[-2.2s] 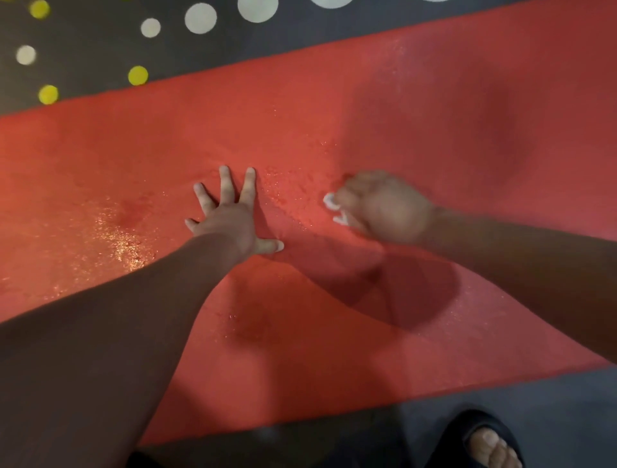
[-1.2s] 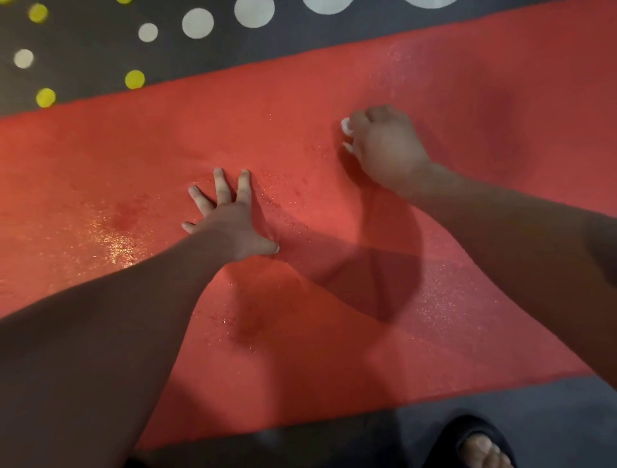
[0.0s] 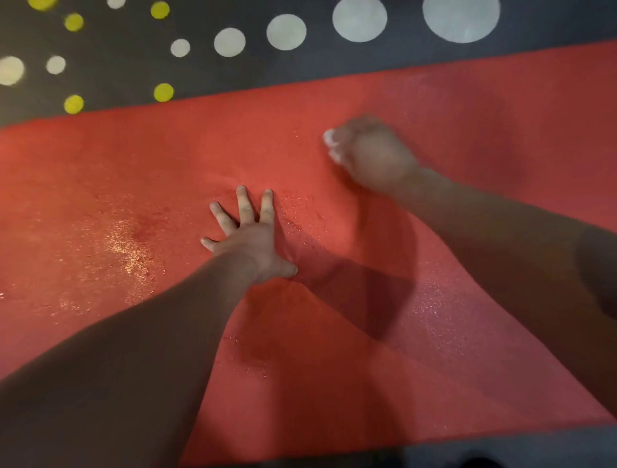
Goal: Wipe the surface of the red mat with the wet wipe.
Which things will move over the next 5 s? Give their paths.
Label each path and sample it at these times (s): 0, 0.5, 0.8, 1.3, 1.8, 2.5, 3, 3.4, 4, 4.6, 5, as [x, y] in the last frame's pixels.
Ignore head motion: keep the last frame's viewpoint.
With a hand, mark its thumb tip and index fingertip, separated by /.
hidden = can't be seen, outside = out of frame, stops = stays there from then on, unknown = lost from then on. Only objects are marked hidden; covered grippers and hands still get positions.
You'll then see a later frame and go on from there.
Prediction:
white wet wipe: [331, 140] [350, 100] [289, 126] [296, 107] [286, 89] [340, 86] [261, 140] [261, 101] [245, 98] [297, 139] [294, 121]
left hand: [298, 275]/[269, 193] [298, 276]/[269, 191] [299, 274]/[270, 191] [299, 275]/[270, 191] [298, 275]/[269, 191] [299, 274]/[270, 191] [299, 276]/[271, 191] [299, 276]/[269, 192] [300, 276]/[268, 192] [284, 274]/[258, 196] [244, 280]/[209, 204]
right hand: [335, 151]/[335, 144] [358, 105]/[356, 111] [301, 139]/[298, 138] [310, 121]/[302, 116] [296, 101]/[291, 105] [348, 84]/[355, 88] [273, 147]/[273, 151] [274, 114]/[262, 100] [257, 111]/[248, 111] [317, 136]/[309, 132] [302, 122]/[301, 114]

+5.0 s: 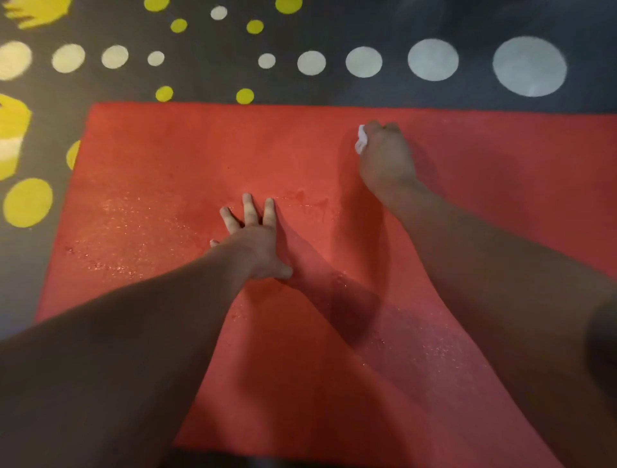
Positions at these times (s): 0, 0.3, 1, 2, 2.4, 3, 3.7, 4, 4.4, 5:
white wet wipe: [362, 140] [292, 156] [330, 110] [331, 188] [396, 152] [411, 144] [328, 248] [398, 211] [416, 209] [380, 254]
left hand: [290, 277]/[270, 200] [292, 278]/[272, 201] [293, 277]/[272, 200] [292, 279]/[272, 201] [292, 279]/[271, 201] [292, 279]/[272, 200] [293, 277]/[268, 205] [309, 300]/[280, 229] stops
right hand: [370, 142]/[369, 135] [295, 158]/[294, 155] [346, 125]/[333, 114] [334, 208]/[323, 199] [403, 167]/[396, 161] [416, 166]/[410, 151] [342, 274]/[324, 251] [403, 238]/[391, 211] [423, 238]/[415, 209] [387, 288]/[376, 255]

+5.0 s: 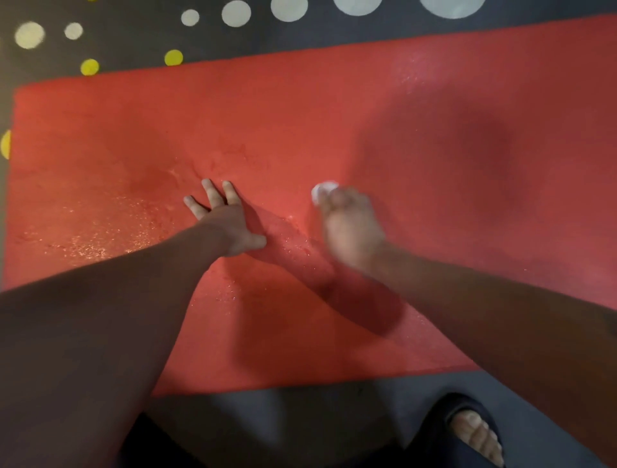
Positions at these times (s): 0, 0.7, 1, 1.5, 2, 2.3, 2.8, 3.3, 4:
white wet wipe: [324, 191] [320, 204] [330, 224] [336, 186] [340, 167] [281, 254] [279, 249] [281, 227] [281, 201]
right hand: [334, 222]/[321, 193] [334, 222]/[318, 206] [344, 248]/[325, 226] [356, 179]/[360, 178] [351, 169]/[354, 162] [291, 266]/[281, 262] [289, 261]/[282, 259] [295, 236]/[285, 235] [295, 216]/[279, 206]

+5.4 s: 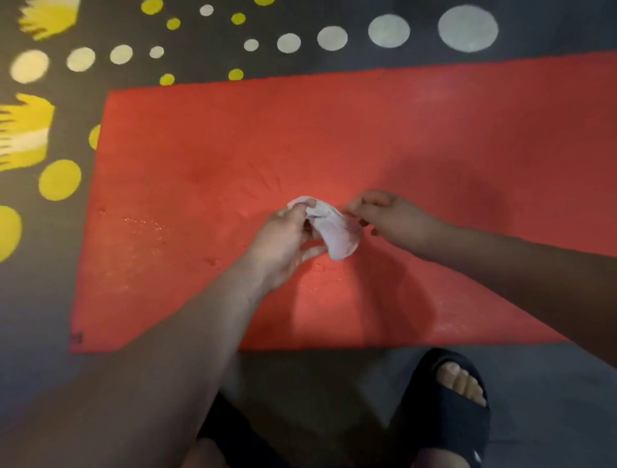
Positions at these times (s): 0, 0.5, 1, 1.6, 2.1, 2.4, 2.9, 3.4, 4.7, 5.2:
white wet wipe: [331, 227] [355, 261] [368, 272] [367, 265] [369, 267] [377, 230] [370, 196] [369, 208] [370, 149] [386, 177]
left hand: [309, 213]/[321, 207] [361, 219]/[362, 251] [352, 250]/[346, 237] [359, 265]/[348, 275] [359, 278]/[370, 279] [325, 253]/[341, 256] [305, 251]/[300, 226] [307, 252]/[285, 204] [305, 253]/[275, 202] [299, 256]/[272, 215]
right hand: [352, 210]/[346, 217] [367, 253]/[373, 253] [386, 262]/[369, 252] [385, 261]/[390, 262] [365, 251]/[362, 265] [380, 223]/[379, 227] [382, 202]/[375, 195] [382, 219]/[373, 210] [386, 159]/[376, 150] [396, 183]/[392, 180]

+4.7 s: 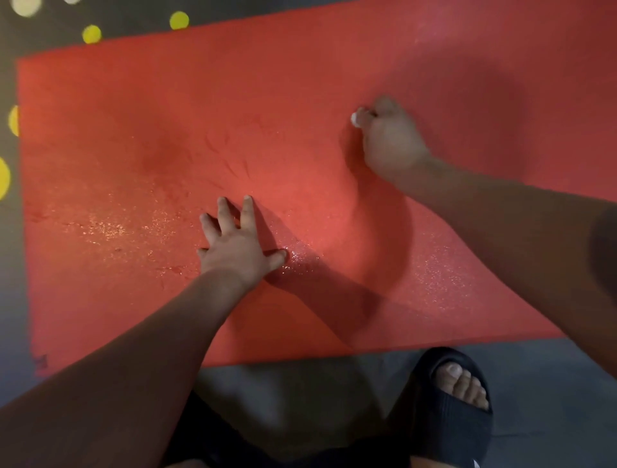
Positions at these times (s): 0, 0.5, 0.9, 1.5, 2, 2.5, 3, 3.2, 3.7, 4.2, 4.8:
white wet wipe: [356, 119] [377, 156] [372, 250] [393, 243] [400, 285] [371, 299] [327, 316] [316, 322] [304, 279] [291, 260] [268, 254]
left hand: [285, 254]/[244, 194] [276, 259]/[241, 211] [290, 305]/[260, 253] [291, 311]/[266, 258] [282, 314]/[263, 265] [261, 329]/[238, 277] [258, 323]/[224, 268] [260, 322]/[226, 267] [259, 326]/[227, 269] [251, 340]/[227, 270] [220, 338]/[207, 270]
right hand: [377, 131]/[363, 119] [389, 164]/[384, 159] [370, 276]/[371, 262] [405, 258]/[397, 244] [418, 296]/[407, 283] [387, 311]/[373, 301] [330, 329]/[329, 333] [322, 332]/[321, 334] [311, 284]/[310, 287] [298, 273]/[296, 271] [281, 263]/[271, 256]

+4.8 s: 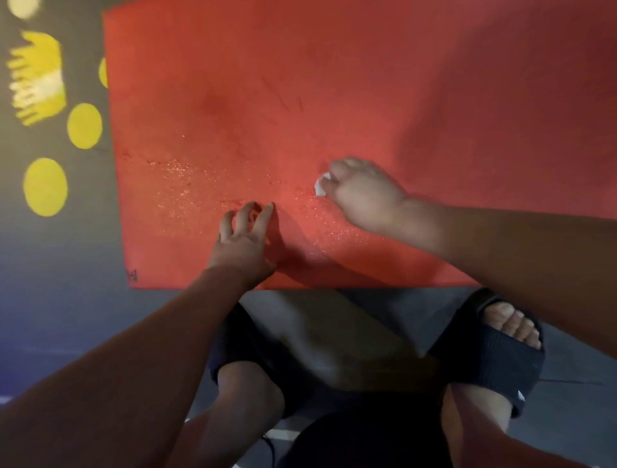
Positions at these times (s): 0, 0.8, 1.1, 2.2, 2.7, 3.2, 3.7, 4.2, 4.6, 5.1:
white wet wipe: [323, 184] [335, 231] [347, 283] [318, 194] [309, 177] [344, 127] [342, 131] [341, 127] [348, 97] [376, 67]
left hand: [276, 261]/[266, 200] [278, 265]/[266, 202] [278, 267]/[266, 203] [278, 265]/[266, 203] [271, 260]/[266, 201] [232, 215]/[236, 183] [259, 218]/[262, 170] [248, 220]/[257, 176] [255, 177]/[249, 150] [267, 135]/[252, 93]
right hand: [335, 191]/[325, 188] [348, 240]/[339, 234] [355, 286]/[349, 284] [329, 204]/[321, 204] [321, 183]/[314, 181] [357, 129]/[347, 130] [358, 141]/[344, 136] [353, 146]/[340, 136] [358, 109]/[354, 97] [383, 83]/[378, 70]

